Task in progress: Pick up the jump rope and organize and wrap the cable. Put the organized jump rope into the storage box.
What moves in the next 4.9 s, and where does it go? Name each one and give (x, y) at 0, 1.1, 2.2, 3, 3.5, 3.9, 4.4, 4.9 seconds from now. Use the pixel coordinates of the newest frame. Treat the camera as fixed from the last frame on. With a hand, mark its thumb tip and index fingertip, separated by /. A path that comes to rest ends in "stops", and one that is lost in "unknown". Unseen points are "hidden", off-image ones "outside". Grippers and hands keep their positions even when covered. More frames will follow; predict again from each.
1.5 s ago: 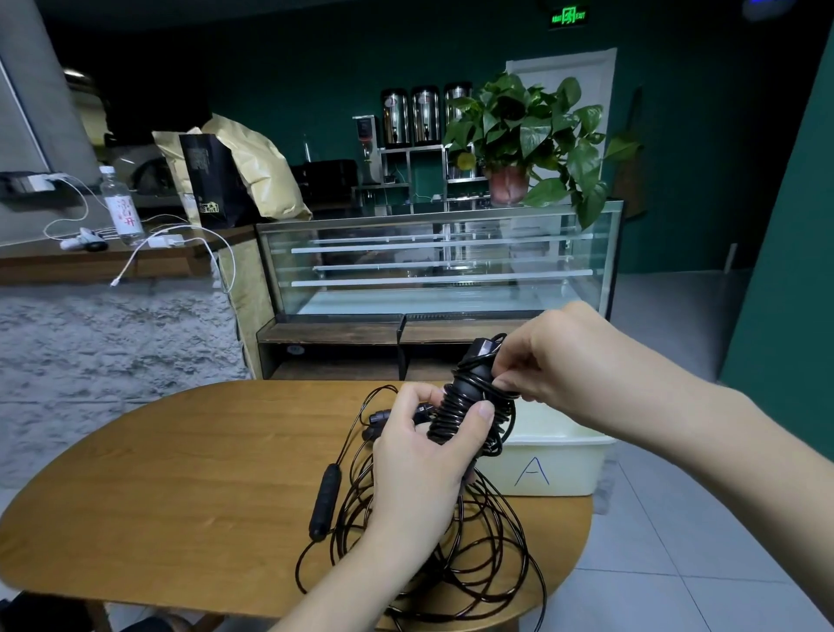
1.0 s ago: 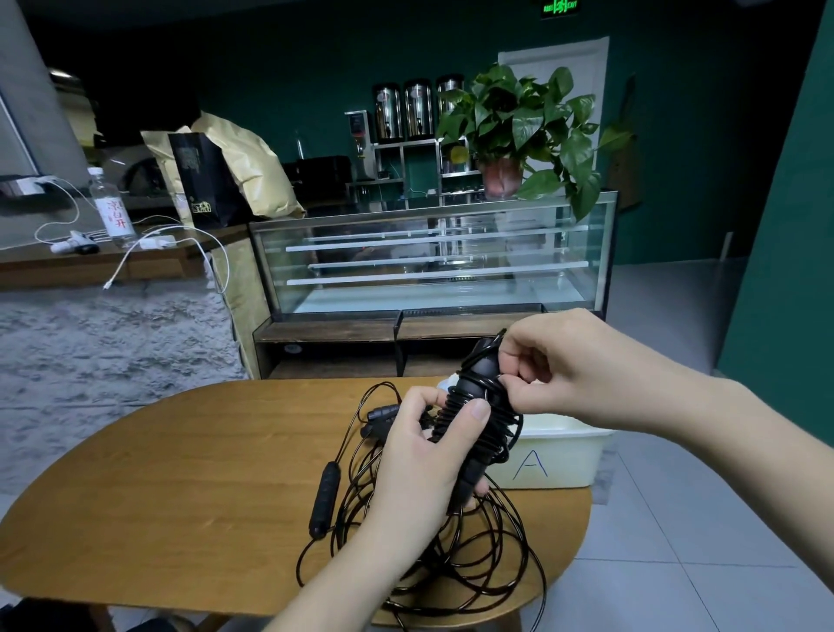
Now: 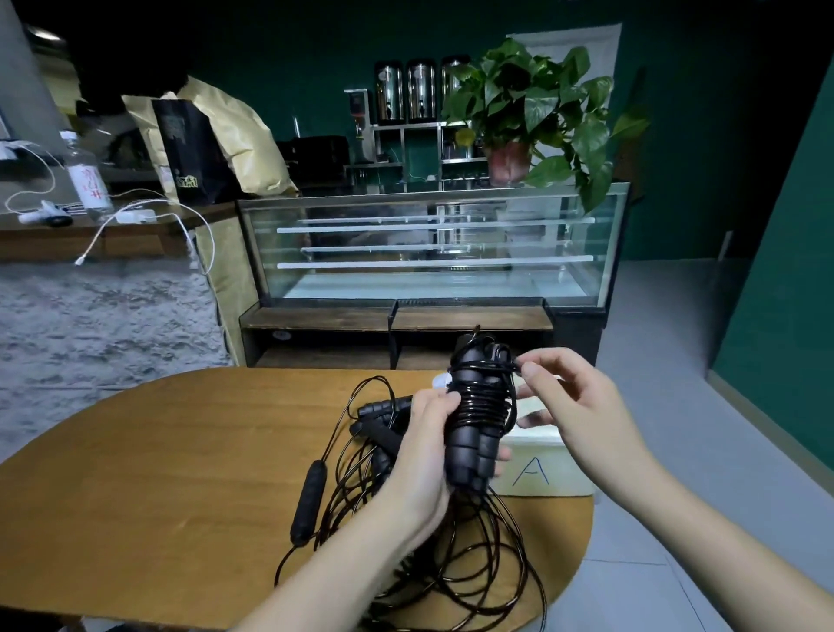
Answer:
black jump rope with foam handles: (478, 410) (480, 435) (474, 422) stops
black jump rope with foam handles: (310, 502) (310, 502) (310, 502) (323, 457) (324, 443) (341, 419) (434, 481) (489, 456)
left hand: (464, 388)/(464, 394) (489, 407)/(493, 405) (373, 392)/(390, 388) (295, 501)/(289, 489) (295, 476)/(289, 485) (346, 419)/(355, 422) (456, 470)/(468, 452) (498, 449)/(496, 428)
right hand: (525, 366)/(515, 365) (489, 434)/(478, 429) (462, 383)/(465, 390) (373, 437)/(386, 415) (388, 430)/(401, 434) (395, 407)/(384, 437) (458, 489)/(432, 482) (575, 362)/(546, 347)

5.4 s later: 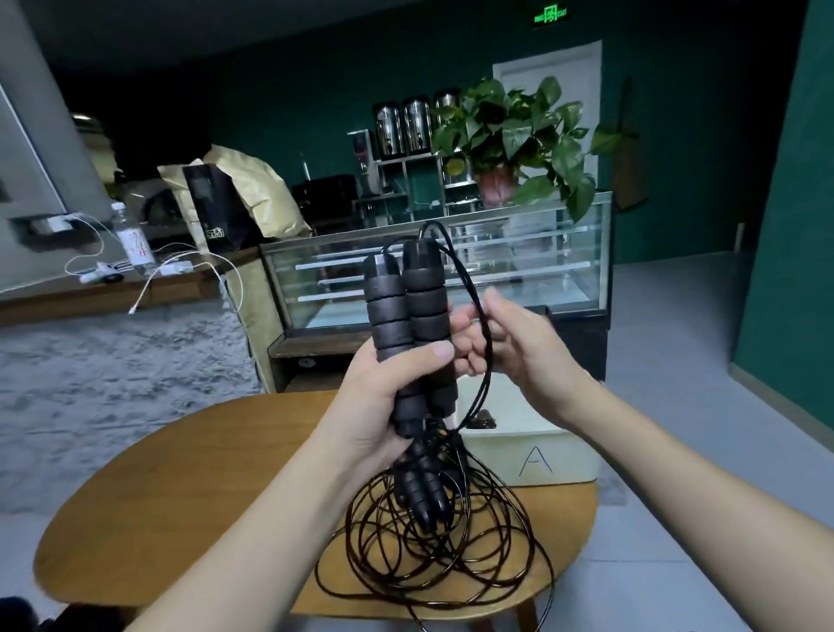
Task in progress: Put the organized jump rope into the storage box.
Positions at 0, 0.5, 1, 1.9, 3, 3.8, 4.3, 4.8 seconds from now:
black jump rope with foam handles: (413, 339) (436, 361) (369, 336) (410, 371) (344, 323) (408, 332) (413, 364) (471, 437)
left hand: (456, 358)/(468, 319) (467, 388)/(483, 363) (412, 349)/(409, 327) (431, 353)/(461, 362) (379, 332)/(372, 335) (447, 361)/(457, 346) (444, 394)/(458, 369) (501, 467)/(508, 440)
right hand: (487, 289)/(453, 321) (497, 259)/(455, 281) (456, 488)/(446, 493) (458, 305)/(453, 301) (507, 356)/(479, 394) (502, 296)/(439, 320) (482, 543)/(469, 575) (515, 407)/(520, 354)

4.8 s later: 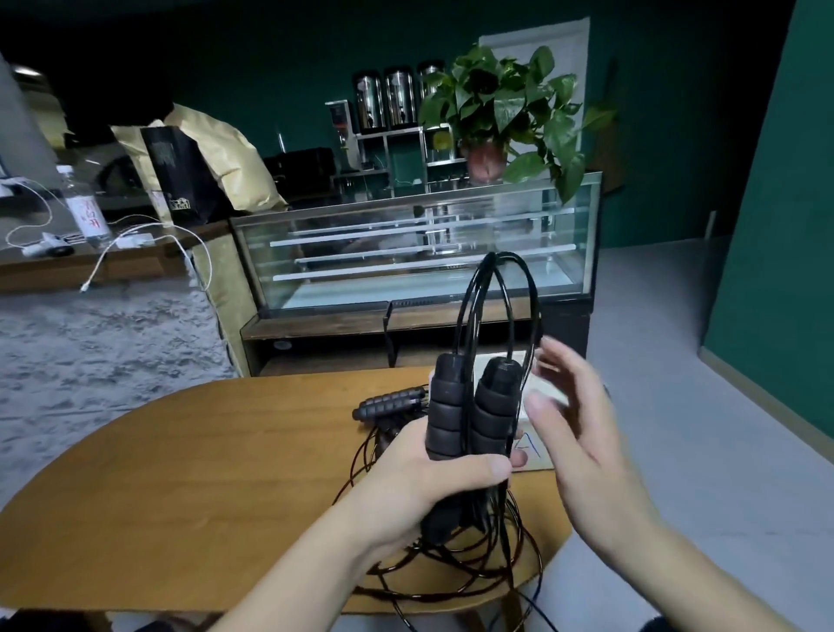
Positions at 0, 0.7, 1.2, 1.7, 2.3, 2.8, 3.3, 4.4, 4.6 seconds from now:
black jump rope with foam handles: (469, 430) (453, 416) (450, 404) (441, 407) (437, 395) (444, 379) (434, 394) (425, 416) (430, 418)
left hand: (505, 463)/(509, 432) (451, 471)/(448, 353) (436, 456)/(428, 437) (468, 448)/(476, 420) (468, 427)/(495, 402) (432, 406)/(446, 344) (389, 395)/(432, 338) (376, 422)/(417, 369) (377, 425)/(420, 369)
right hand: (525, 398)/(529, 339) (479, 373)/(454, 365) (454, 399)/(500, 386) (481, 324)/(503, 359) (495, 352)/(475, 369) (466, 391)/(478, 413) (467, 414)/(486, 418) (455, 452)/(476, 455) (460, 453)/(483, 458)

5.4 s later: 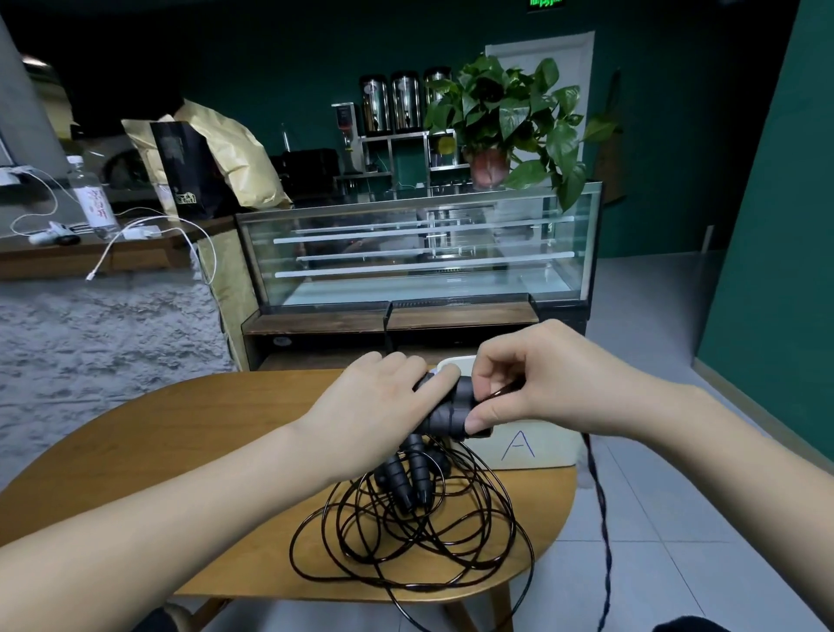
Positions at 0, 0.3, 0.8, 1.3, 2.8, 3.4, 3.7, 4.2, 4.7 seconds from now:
black jump rope with foam handles: (440, 407) (441, 397) (451, 351) (429, 329) (421, 336) (447, 397) (447, 394) (452, 403) (453, 415)
left hand: (390, 412)/(440, 364) (403, 396)/(445, 348) (416, 358)/(469, 276) (385, 353)/(445, 275) (373, 373)/(390, 316) (402, 393)/(439, 356) (409, 393)/(438, 342) (421, 382)/(454, 362) (424, 397)/(449, 369)
right hand: (463, 425)/(485, 400) (480, 374)/(471, 359) (494, 318)/(488, 336) (452, 367)/(476, 414) (446, 367)/(456, 404) (450, 349)/(456, 349) (455, 350)/(458, 351) (458, 340)/(451, 359) (466, 369)/(442, 384)

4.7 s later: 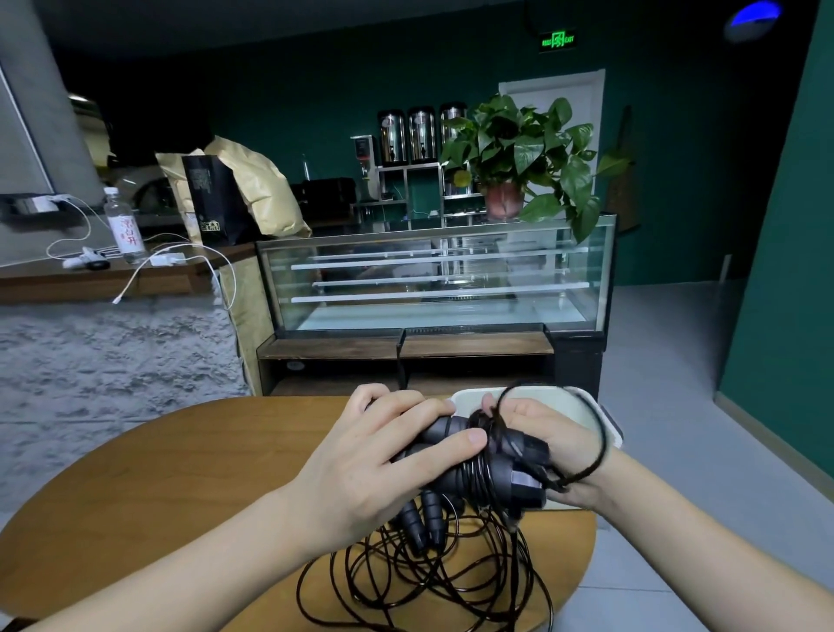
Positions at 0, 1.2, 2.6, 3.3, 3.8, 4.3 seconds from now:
black jump rope with foam handles: (472, 463) (449, 443) (449, 393) (503, 505) (471, 377) (473, 439)
left hand: (442, 442)/(469, 415) (410, 458)/(455, 399) (412, 438)/(440, 353) (460, 487)/(487, 432) (437, 411)/(444, 338) (438, 460)/(464, 410)
right hand: (487, 418)/(461, 429) (473, 464)/(482, 464) (457, 457)/(459, 484) (495, 406)/(487, 397) (473, 435)/(486, 474) (482, 418)/(480, 416)

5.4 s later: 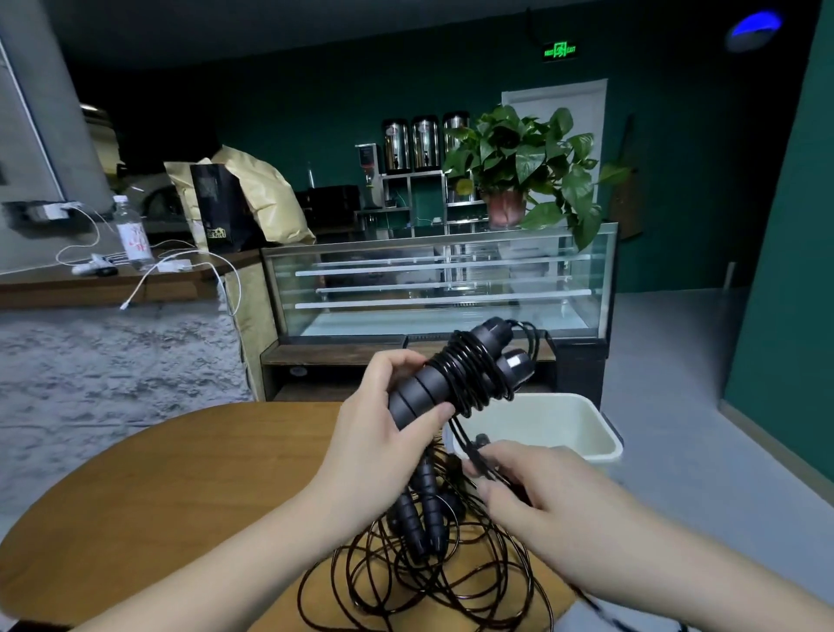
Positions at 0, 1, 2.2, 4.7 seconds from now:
black jump rope with foam handles: (459, 375) (480, 392) (441, 380) hidden
left hand: (449, 410)/(429, 364) (451, 425)/(466, 359) (443, 371)/(478, 383) unknown
right hand: (475, 474)/(469, 484) (496, 401)/(502, 409) (451, 432)/(453, 408) unknown

